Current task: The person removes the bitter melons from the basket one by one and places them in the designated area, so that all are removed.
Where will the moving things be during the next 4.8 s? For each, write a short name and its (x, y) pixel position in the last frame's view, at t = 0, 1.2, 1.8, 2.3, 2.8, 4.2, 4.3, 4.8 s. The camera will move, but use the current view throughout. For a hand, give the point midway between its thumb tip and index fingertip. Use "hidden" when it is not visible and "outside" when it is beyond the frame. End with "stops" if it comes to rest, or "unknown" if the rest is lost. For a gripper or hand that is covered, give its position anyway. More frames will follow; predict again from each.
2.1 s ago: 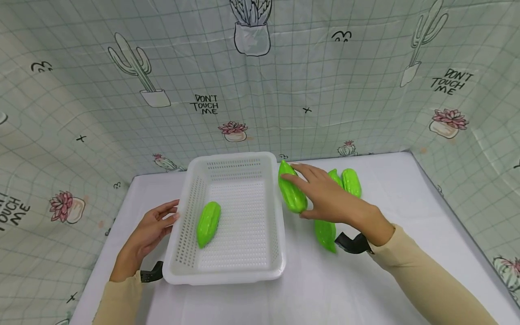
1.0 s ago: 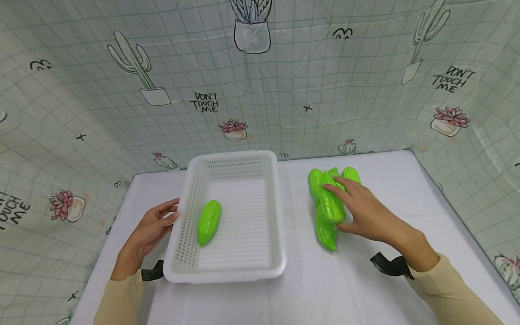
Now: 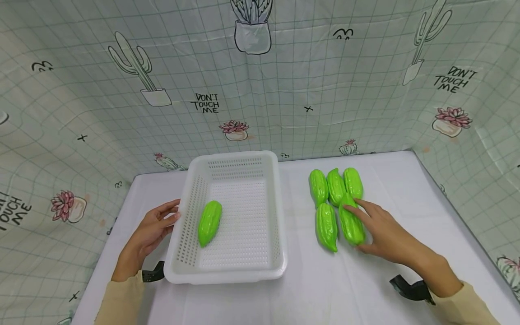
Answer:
green bitter melon: (351, 222) (351, 229) stops
right hand: (349, 226) (347, 232) (351, 229) (350, 222) (336, 217) (296, 204) (293, 204) (279, 206)

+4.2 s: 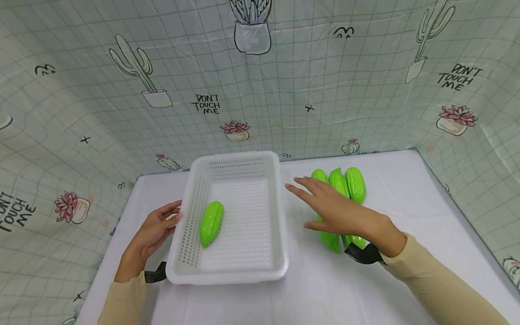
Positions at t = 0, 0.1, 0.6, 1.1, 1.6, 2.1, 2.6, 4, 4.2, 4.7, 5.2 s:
right hand: (297, 205) (294, 205) (280, 206) (263, 210) (248, 211) (233, 217) (219, 219) (209, 226) (210, 229) (213, 231) (216, 234)

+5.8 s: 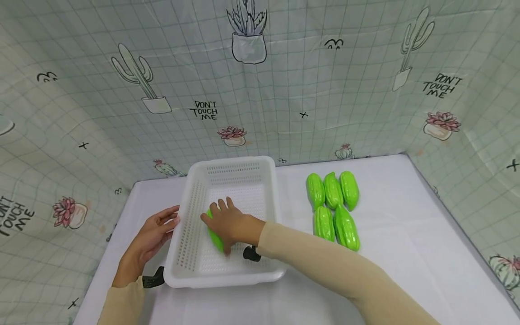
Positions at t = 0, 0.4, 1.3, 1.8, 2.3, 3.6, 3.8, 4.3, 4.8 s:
green bitter melon: (215, 231) (222, 226) (273, 212) (306, 210) (338, 211) (375, 224) (372, 225) (368, 227) (366, 227)
right hand: (217, 235) (223, 229) (271, 217) (303, 213) (333, 212) (368, 226) (366, 226) (361, 226) (360, 226)

